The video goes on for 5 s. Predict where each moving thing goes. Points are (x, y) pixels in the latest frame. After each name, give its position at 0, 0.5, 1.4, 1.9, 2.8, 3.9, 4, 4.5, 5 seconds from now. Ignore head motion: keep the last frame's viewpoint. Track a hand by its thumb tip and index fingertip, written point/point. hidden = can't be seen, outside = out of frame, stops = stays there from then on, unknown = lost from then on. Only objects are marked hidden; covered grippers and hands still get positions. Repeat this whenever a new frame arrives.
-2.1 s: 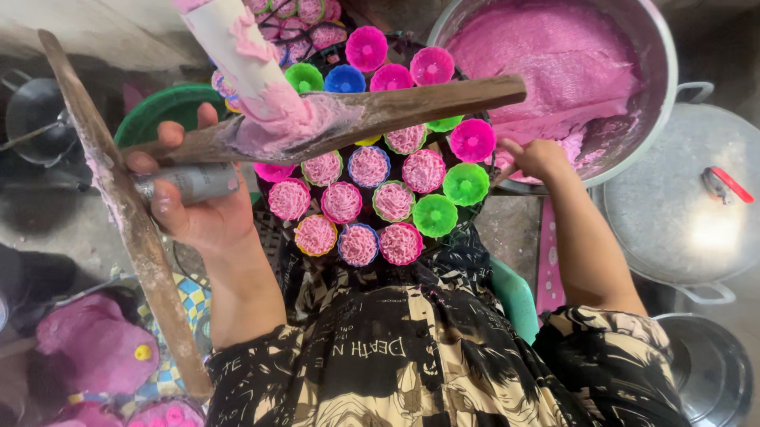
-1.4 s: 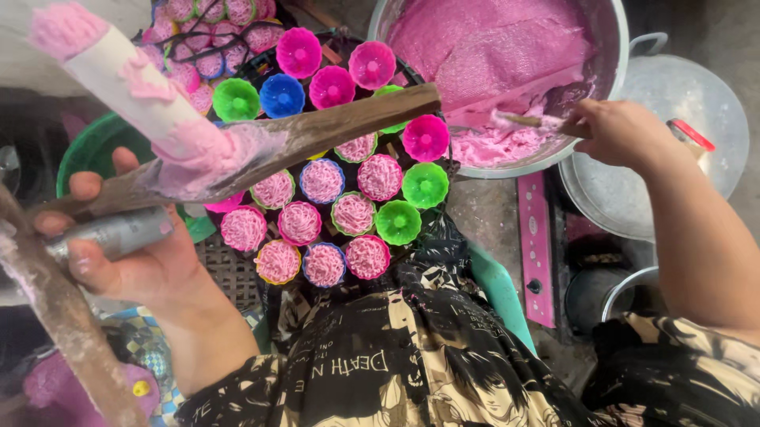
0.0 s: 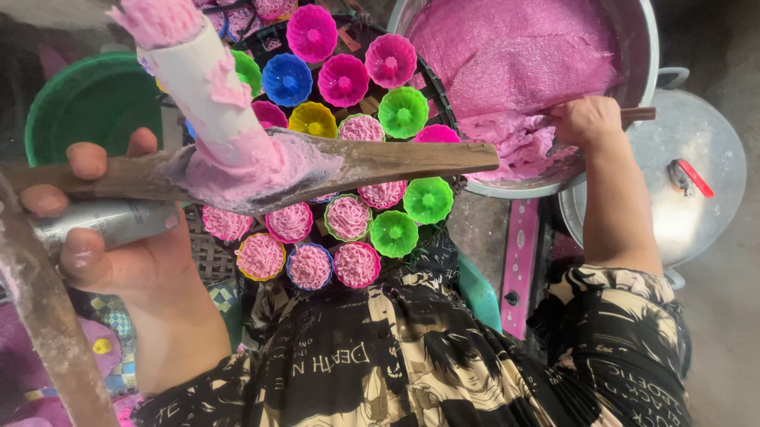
wooden press handle with metal cylinder: (30, 267) (189, 135) (507, 160) (503, 111) (509, 113) (503, 118) (509, 119) (475, 98) (349, 110)
wooden plunger handle with white pipe: (243, 166) (432, 105) (483, 190) (483, 177) (496, 175) (504, 185) (502, 189) (490, 193) (485, 226)
wooden-handled spatula: (588, 117) (582, 135) outside outside outside (620, 247) (597, 260) (579, 221) hidden
left hand: (83, 226)/(68, 203) (276, 105)/(252, 60) (495, 163)/(506, 132) (481, 125)/(486, 96) (492, 119)/(493, 92) (492, 111)/(491, 98) (491, 118)/(488, 102) (477, 101)/(488, 88) (413, 171)/(420, 127)
right hand: (560, 121)/(556, 119) (532, 141)/(529, 132) (737, 187)/(741, 126) (724, 255)/outside outside (601, 187)/(628, 176) (587, 189)/(618, 181) (595, 191)/(610, 178) (591, 218)/(510, 189)

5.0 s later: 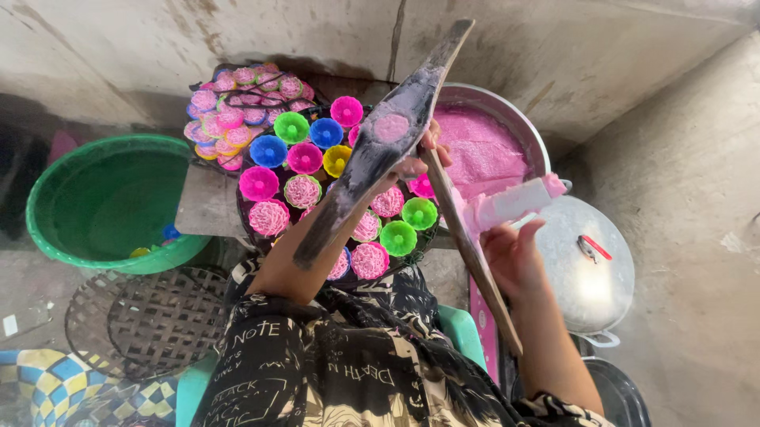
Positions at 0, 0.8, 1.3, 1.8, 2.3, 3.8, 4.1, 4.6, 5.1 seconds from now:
wooden press handle with metal cylinder: (387, 136) (417, 186) (422, 186) (397, 260) (433, 224) (424, 236) (450, 209) (361, 285) (349, 291)
wooden plunger handle with white pipe: (469, 225) (492, 166) (489, 172) (582, 248) (482, 199) (456, 228) (483, 195) (321, 224) (302, 232)
left hand: (425, 175)/(429, 151) (409, 212)/(408, 191) (419, 209)/(411, 190) (376, 175)/(388, 66) (360, 81)/(398, 83) (361, 103)/(381, 123) (382, 135)/(418, 137) (340, 231)/(350, 204) (327, 229)/(339, 203)
right hand: (535, 215)/(480, 214) (476, 247)/(519, 178) (461, 269)/(503, 171) (625, 312)/(499, 320) (553, 267)/(493, 259) (500, 302)/(489, 274) (511, 281)/(480, 266) (416, 279)/(428, 230) (416, 263)/(425, 244)

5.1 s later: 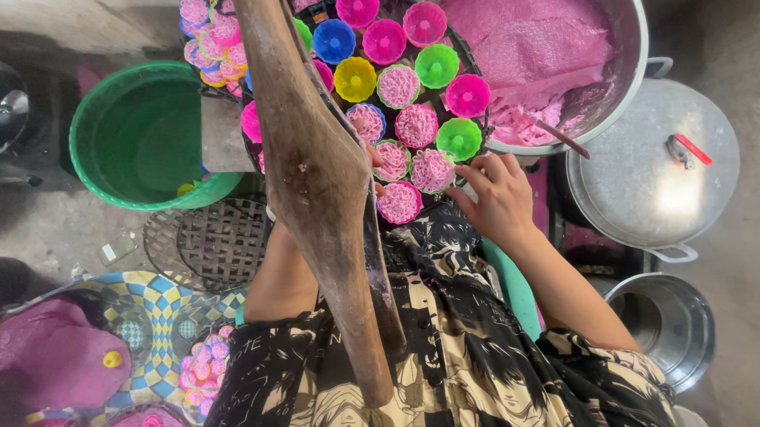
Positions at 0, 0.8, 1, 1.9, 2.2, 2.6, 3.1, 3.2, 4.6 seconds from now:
wooden press handle with metal cylinder: (373, 231) (389, 247) (393, 244) (400, 263) (410, 254) (410, 258) (407, 261) (408, 260) (397, 246)
wooden plunger handle with white pipe: (315, 172) (331, 168) (337, 169) (346, 175) (361, 154) (364, 166) (361, 170) (362, 171) (346, 158)
left hand: (342, 167)/(352, 133) (330, 161)/(342, 128) (331, 157)/(344, 124) (337, 141)/(351, 108) (348, 133)/(363, 100) (359, 140)/(372, 106) (360, 145)/(367, 103) (361, 148)/(366, 103) (361, 174)/(358, 123)
right hand: (448, 192)/(458, 170) (479, 166)/(482, 157) (466, 166)/(456, 159) (474, 164)/(456, 148) (481, 133)/(491, 117) (483, 121)/(486, 116) (482, 102)/(496, 95) (479, 102)/(493, 92) (456, 33)/(458, 20)

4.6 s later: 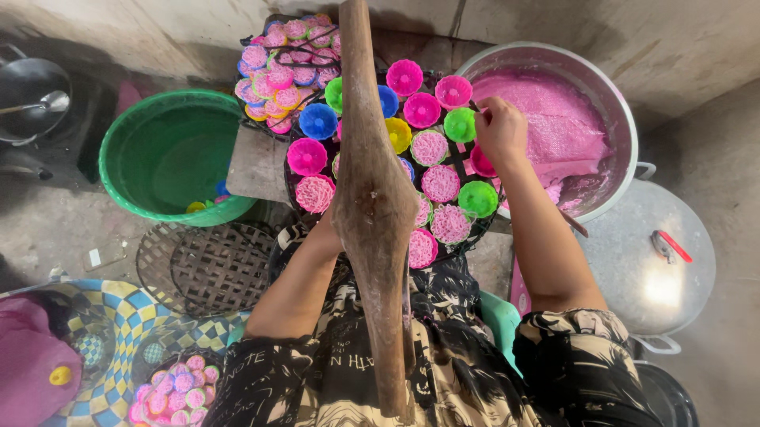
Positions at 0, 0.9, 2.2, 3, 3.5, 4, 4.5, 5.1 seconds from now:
wooden press handle with metal cylinder: (407, 285) (413, 283) (517, 132) (516, 152) (503, 133) (495, 141) (488, 147) (556, 119)
wooden plunger handle with white pipe: (374, 197) (382, 192) (565, 124) (546, 133) (536, 118) (524, 127) (514, 132) (589, 104)
left hand: (386, 213)/(390, 170) (393, 220)/(396, 174) (500, 150)/(516, 109) (432, 12)/outside outside (422, 3)/outside (415, 6)/(465, 8) (543, 122)/(543, 109)
right hand: (478, 114)/(481, 105) (457, 116)/(470, 81) (605, 193)/(537, 193) (603, 172)/(575, 207) (585, 160)/(575, 189) (572, 169)/(560, 190) (559, 181)/(551, 202) (602, 163)/(570, 176)

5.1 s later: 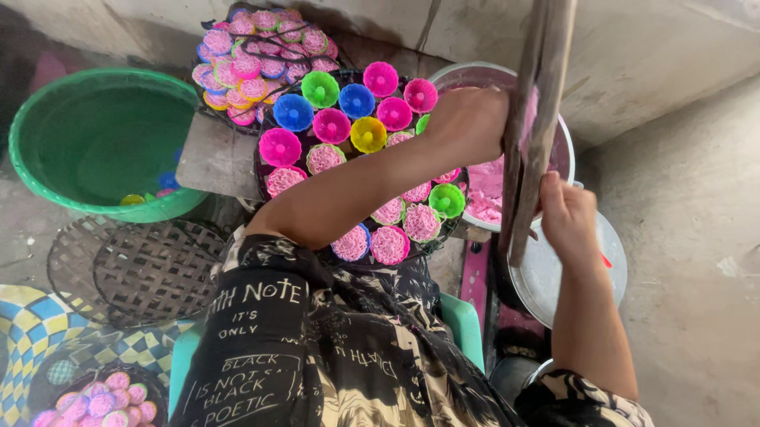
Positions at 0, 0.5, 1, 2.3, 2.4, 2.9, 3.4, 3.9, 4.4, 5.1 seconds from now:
wooden press handle with metal cylinder: (515, 130) (485, 279) (386, 194) (330, 80) (325, 74) (320, 84) (380, 73) (415, 56) (431, 65) (422, 90)
wooden plunger handle with white pipe: (544, 119) (558, 257) (603, 251) (436, 133) (432, 130) (428, 139) (474, 114) (491, 106) (505, 114) (514, 137)
wooden-handled spatula: hidden hidden hidden (558, 195) (542, 187) (509, 203) (535, 205) (548, 204) (514, 197) (537, 213)
left hand: (505, 132)/(505, 121) (453, 261)/(461, 254) (393, 208)/(410, 169) (349, 123)/(356, 84) (342, 124)/(348, 85) (338, 129)/(344, 88) (406, 113)/(405, 73) (440, 99)/(431, 61) (452, 109)/(449, 71) (453, 134)/(450, 86)
right hand: (554, 170)/(525, 182) (518, 245)/(561, 200) (699, 261)/(742, 262) (550, 194)/(548, 200) (531, 189)/(531, 195) (495, 208)/(491, 208) (519, 209)/(517, 206) (529, 205)/(528, 207) (503, 202)/(493, 198) (520, 223)/(510, 221)

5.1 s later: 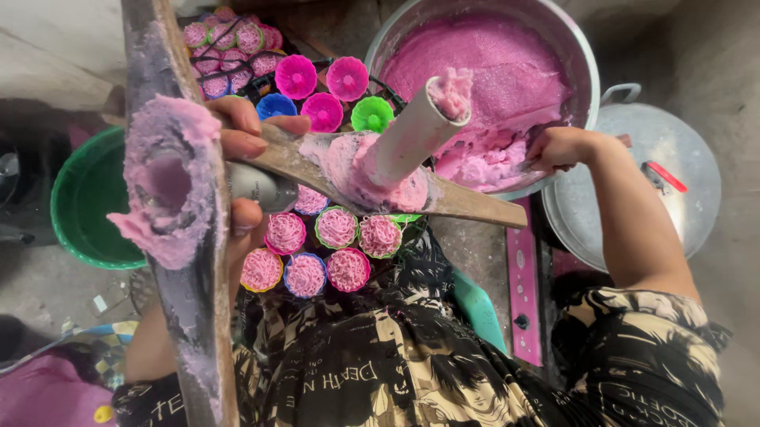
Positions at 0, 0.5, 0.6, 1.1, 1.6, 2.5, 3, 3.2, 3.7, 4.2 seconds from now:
wooden press handle with metal cylinder: (178, 190) (446, 207) (461, 216) (468, 187) (476, 180) (447, 164) (445, 189) (423, 180) (418, 155) (422, 139)
wooden plunger handle with white pipe: (370, 176) (430, 236) (448, 248) (438, 220) (446, 207) (438, 202) (432, 226) (445, 230) (452, 226) (452, 219)
wooden-handled spatula: (558, 154) (644, 190) (636, 215) (584, 258) (693, 229) (673, 207) (568, 235) (594, 296) (523, 233) (516, 241)
left hand: (252, 224)/(251, 143) (439, 224)/(437, 171) (448, 228)/(449, 178) (457, 195)/(449, 170) (468, 193)/(459, 165) (434, 164)/(434, 148) (440, 197)/(432, 178) (413, 187)/(413, 165) (420, 164)/(418, 145) (410, 138)/(411, 123)
right hand: (539, 171)/(529, 169) (661, 217)/(634, 183) (642, 237)/(621, 200) (533, 245)/(515, 232) (617, 232)/(646, 210) (638, 225)/(662, 192) (468, 235)/(472, 230) (505, 268)/(500, 263) (532, 245)/(543, 231) (516, 239)/(537, 228)

